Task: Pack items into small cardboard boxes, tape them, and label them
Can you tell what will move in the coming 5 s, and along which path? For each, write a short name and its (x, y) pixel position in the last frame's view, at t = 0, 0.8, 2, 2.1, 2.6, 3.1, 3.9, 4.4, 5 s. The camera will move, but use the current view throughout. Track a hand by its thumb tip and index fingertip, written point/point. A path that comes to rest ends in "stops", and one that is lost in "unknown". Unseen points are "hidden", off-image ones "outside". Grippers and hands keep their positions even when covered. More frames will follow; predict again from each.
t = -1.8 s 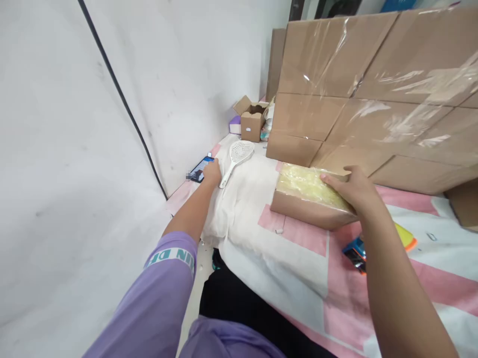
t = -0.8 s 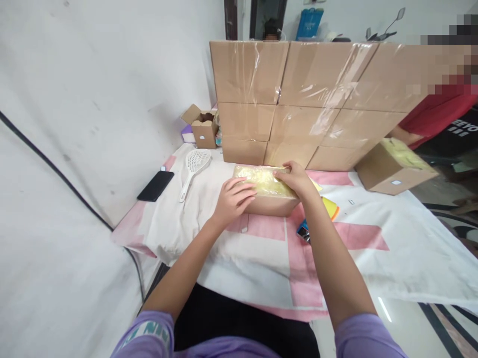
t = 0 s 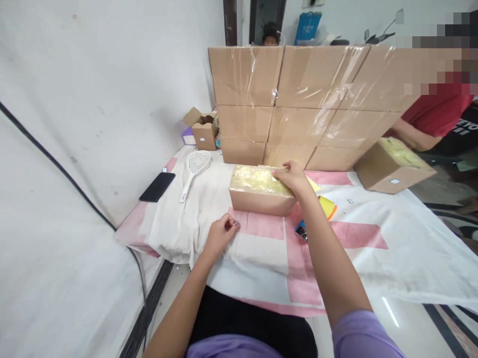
small blue-bordered white label: hidden hidden (259, 183) (275, 188) (288, 194) (286, 199) (287, 207) (289, 214) (288, 215)
left hand: (237, 225)/(231, 229) (176, 171)/(178, 174) (254, 183)/(253, 185) (268, 191)/(269, 193) (280, 196)/(282, 195) (278, 198)/(276, 202) (284, 203)/(285, 207) (289, 210)/(287, 219) (286, 210)/(286, 218)
right hand: (272, 172)/(281, 166) (272, 171)/(282, 166) (274, 192)/(275, 186) (277, 196)/(276, 197) (294, 194)/(292, 195) (290, 202)/(289, 204) (290, 205)/(291, 211) (287, 210)/(292, 215) (288, 209)/(293, 216)

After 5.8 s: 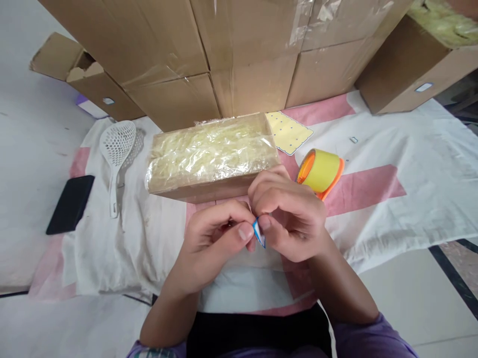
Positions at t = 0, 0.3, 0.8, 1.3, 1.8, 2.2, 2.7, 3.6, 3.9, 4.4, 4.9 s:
small cardboard box with yellow taped top: (212, 158) (212, 158) (212, 158) (212, 158) (212, 158) (212, 158) (212, 158) (207, 161) (209, 165) (200, 165) (204, 162)
small blue-bordered white label: (258, 233) (257, 232) (252, 227) (247, 228) (249, 228) (247, 225) (245, 216) (262, 164) (260, 164) (258, 165) (256, 166)
left hand: (248, 227)/(256, 240) (247, 228)/(252, 240) (245, 226)/(249, 238) (252, 234)/(244, 240) (251, 234)/(250, 240) (244, 226)/(247, 236) (241, 230)/(247, 237) (156, 156)/(157, 142) (162, 158)/(162, 142) (145, 168)/(141, 147) (156, 161)/(154, 142)
right hand: (255, 218)/(269, 230) (253, 217)/(266, 229) (250, 218)/(261, 227) (244, 223)/(255, 227) (244, 221)/(257, 229) (249, 221)/(251, 228) (249, 218)/(251, 235) (266, 171)/(258, 171) (254, 188)/(238, 187) (252, 201)/(248, 169) (257, 166)/(254, 171)

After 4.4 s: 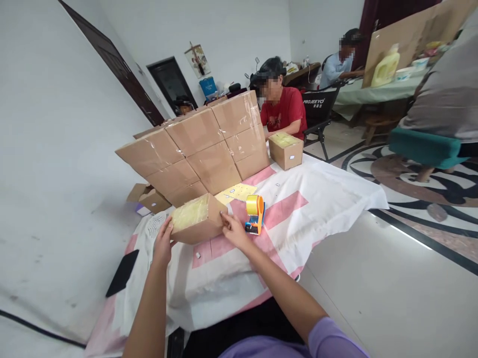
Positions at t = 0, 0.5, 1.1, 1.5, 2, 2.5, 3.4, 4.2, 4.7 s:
small blue-bordered white label: (223, 210) (223, 211) (225, 218) (226, 219) (230, 222) (234, 220) (253, 165) hidden hidden
left hand: (174, 224)/(171, 217) (178, 219)/(177, 214) (182, 217)/(178, 215) (180, 220)/(180, 214) (173, 220)/(174, 214) (171, 222)/(172, 215) (174, 220)/(175, 215) stops
right hand: (225, 229)/(219, 213) (224, 211)/(222, 213) (224, 220)/(226, 216) (224, 221)/(228, 216) (233, 220)/(230, 218) (234, 224)/(230, 222) (251, 160)/(252, 172) (243, 181)/(247, 178) (230, 192)/(232, 189)

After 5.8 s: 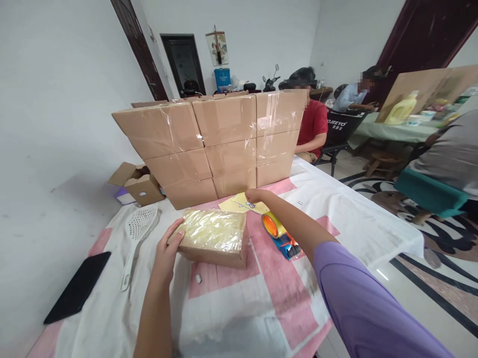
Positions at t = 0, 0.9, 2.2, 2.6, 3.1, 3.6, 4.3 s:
small cardboard box with yellow taped top: (213, 238) (214, 239) (224, 244) (229, 248) (254, 274) (356, 198) (307, 160)
small blue-bordered white label: (250, 205) (252, 209) (265, 253) (257, 250) (298, 287) (308, 197) (312, 166)
left hand: (184, 229)/(183, 219) (184, 229)/(183, 220) (185, 231)/(181, 220) (185, 231)/(181, 219) (178, 237)/(171, 220) unknown
right hand: (246, 207)/(247, 203) (253, 208)/(249, 208) (245, 238)/(251, 239) (241, 239)/(244, 241) (248, 253)/(248, 224) (359, 212)/(380, 191) (318, 170)/(318, 157)

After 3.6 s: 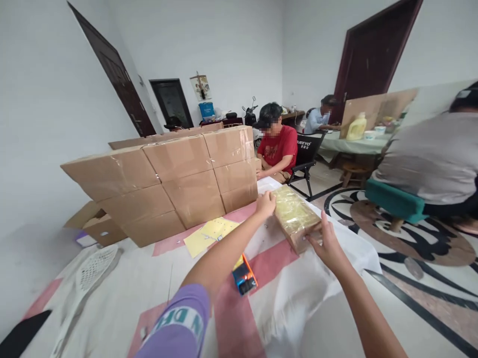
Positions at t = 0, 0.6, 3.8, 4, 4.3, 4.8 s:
small cardboard box with yellow taped top: (296, 219) (262, 182) (261, 187) stops
small cardboard box with yellow taped flaps: (101, 227) (101, 227) hidden outside stops
purple tissue pack: (84, 239) (84, 239) hidden hidden (62, 265) (113, 351)
small blue-bordered white label: (235, 231) (267, 188) (265, 192) stops
right hand: (307, 231)/(321, 209) (278, 190)/(278, 178) outside outside (135, 321)/(133, 267) outside/(82, 333)

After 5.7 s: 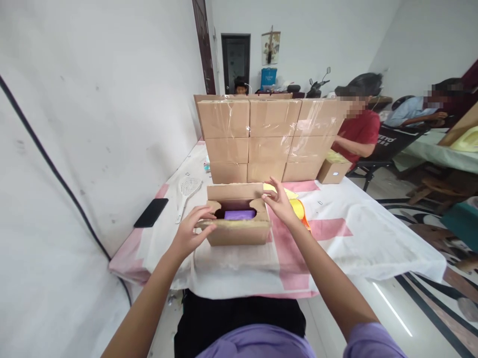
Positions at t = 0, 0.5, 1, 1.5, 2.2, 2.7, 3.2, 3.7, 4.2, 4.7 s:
small cardboard box with yellow taped flaps: (238, 219) (241, 213) (248, 210) (251, 219) (251, 219) (251, 219) (248, 213) (246, 214) (244, 210) (234, 215)
orange and blue tape dispenser with yellow tape: (299, 213) (293, 211) (300, 219) (299, 238) (421, 288) (301, 223) stops
left hand: (214, 226)/(214, 208) (237, 230)/(237, 211) (251, 219)/(246, 201) (294, 252)/(292, 264) unknown
right hand: (263, 194)/(269, 176) (293, 208)/(298, 199) (292, 216)/(292, 215) (306, 232)/(293, 245) (451, 267)/(396, 270) (308, 209)/(314, 212) (251, 200)/(250, 200) (251, 189)/(252, 195) (254, 187)/(258, 177) (246, 251)/(258, 207)

